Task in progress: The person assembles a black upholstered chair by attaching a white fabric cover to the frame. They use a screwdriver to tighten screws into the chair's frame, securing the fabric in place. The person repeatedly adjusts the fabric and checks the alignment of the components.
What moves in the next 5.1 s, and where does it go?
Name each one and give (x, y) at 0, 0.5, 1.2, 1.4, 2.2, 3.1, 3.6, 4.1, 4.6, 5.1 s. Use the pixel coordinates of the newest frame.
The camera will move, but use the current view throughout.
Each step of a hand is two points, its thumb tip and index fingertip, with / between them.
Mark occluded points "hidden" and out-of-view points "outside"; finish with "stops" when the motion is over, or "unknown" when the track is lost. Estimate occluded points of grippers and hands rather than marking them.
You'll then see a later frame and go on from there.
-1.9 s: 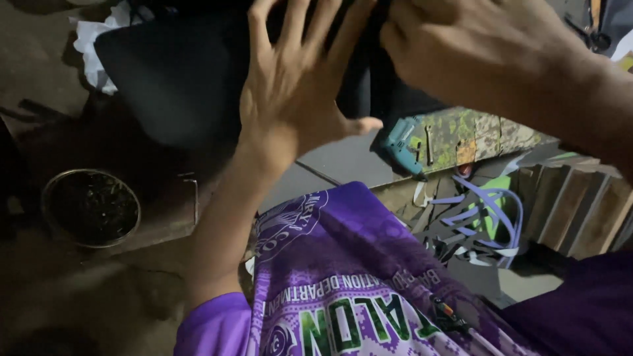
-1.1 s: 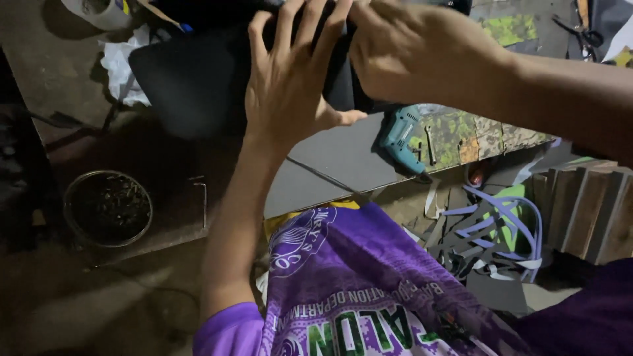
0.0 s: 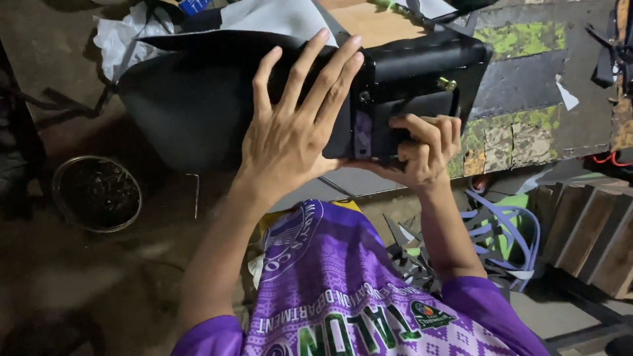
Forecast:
black upholstered chair with white-backed cover: (307, 79) (300, 77) (308, 75) (309, 73) (308, 65) (312, 71) (315, 101) (307, 132) (293, 127) (293, 127)
small brass bolt: hidden hidden hidden (416, 100) hidden hidden hidden (344, 233) (338, 233) (335, 234)
left hand: (322, 97)/(359, 51) (332, 140)/(355, 51) (350, 115)/(366, 45) (307, 113)/(364, 43) (350, 151)/(364, 45) (378, 171)/(367, 57) (348, 175)/(365, 151) (323, 240)/(345, 229) (342, 200)/(345, 176) (344, 199)/(349, 170)
right hand: (345, 166)/(403, 138) (334, 157)/(403, 151) (433, 129)/(438, 92) (421, 110)/(425, 102) (357, 94)/(362, 88) (371, 98)/(390, 121) (361, 187)/(371, 205) (345, 235)/(337, 243) (336, 235)/(338, 231) (333, 235)/(337, 230)

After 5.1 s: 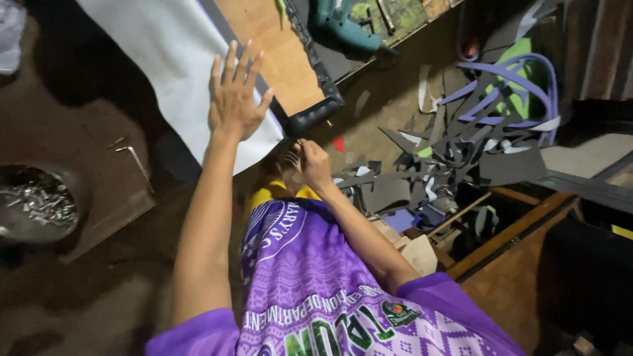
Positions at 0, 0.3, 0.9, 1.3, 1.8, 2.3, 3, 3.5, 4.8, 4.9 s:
metal socket wrench: (385, 15) (385, 15) outside (341, 72) (295, 164) (300, 163) (300, 161) (300, 161) (289, 157) (288, 157)
left hand: (273, 89)/(262, 50) (271, 90)/(260, 49) (273, 86)/(264, 47) (275, 92)/(266, 53) (272, 95)/(258, 62) stops
right hand: (297, 148)/(299, 140) (305, 139)/(295, 151) (393, 8)/(386, 2) (389, 70)/(392, 62) (296, 163)/(299, 157) (299, 155)/(304, 148) (300, 152)/(304, 145) (300, 152)/(303, 144) (275, 166)/(295, 155) (261, 177)/(285, 165)

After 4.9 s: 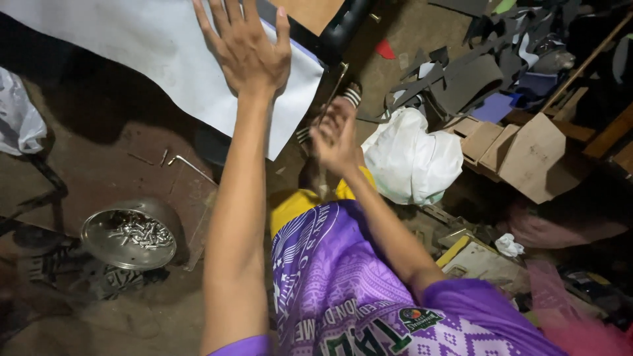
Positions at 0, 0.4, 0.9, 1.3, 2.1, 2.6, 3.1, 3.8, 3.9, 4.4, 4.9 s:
metal socket wrench: (333, 91) (371, 43) (346, 87) (335, 94) (333, 100) (343, 88) (362, 50) (358, 60) (359, 59) (363, 54) (368, 48)
right hand: (313, 129)/(333, 103) (409, 6)/outside (343, 157)/(351, 114) (332, 114)/(348, 95) (314, 140)/(323, 127) (343, 93)/(364, 79) (416, 21)/(409, 3) (376, 41)/(369, 29) (352, 85)/(357, 70) (339, 43)/(374, 18) (407, 4)/outside

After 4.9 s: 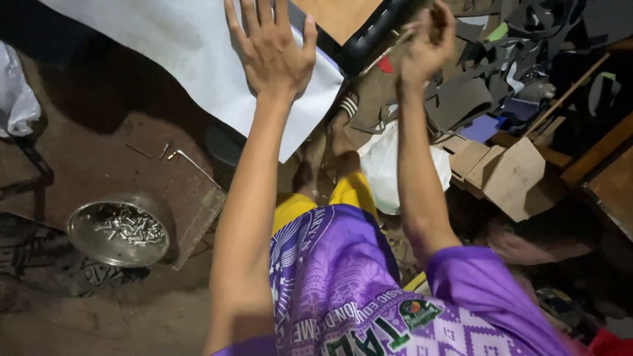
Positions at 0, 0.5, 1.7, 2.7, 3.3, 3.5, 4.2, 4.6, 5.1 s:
metal socket wrench: (384, 54) hidden (384, 47) (364, 113) (347, 104) (342, 102) (330, 96) (378, 48) (354, 85)
right hand: (426, 15)/(435, 3) (433, 32)/(439, 21) (421, 12)/outside (390, 98)/(377, 102) (376, 107)/(380, 95) (399, 31)/(407, 15) (347, 102)/(358, 91) (404, 28)/(420, 5) (359, 71)/(354, 70)

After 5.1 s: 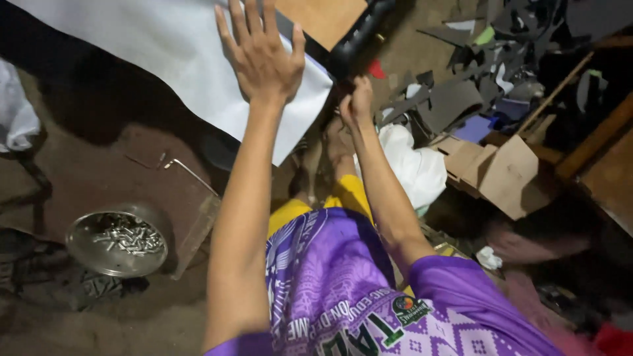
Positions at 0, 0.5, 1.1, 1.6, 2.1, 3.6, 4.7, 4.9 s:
metal socket wrench: (351, 91) (351, 102) (346, 94) (350, 86) (335, 98) (378, 66) (393, 40) (395, 42)
right hand: (356, 78)/(351, 77) (347, 105)/(341, 111) (345, 90)/(351, 79) (355, 80)/(353, 87) (349, 88)/(346, 86) (380, 56)/(384, 45) (395, 37)/(403, 47) (392, 25)/(381, 49)

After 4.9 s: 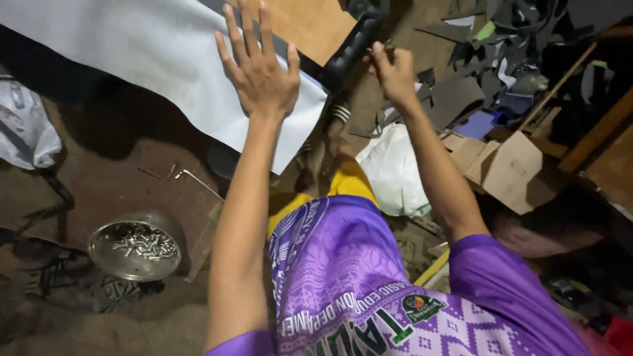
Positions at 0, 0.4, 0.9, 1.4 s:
metal socket wrench: (379, 57) (381, 72) stops
left hand: (292, 43)/(261, 3) (291, 38)/outside outside outside

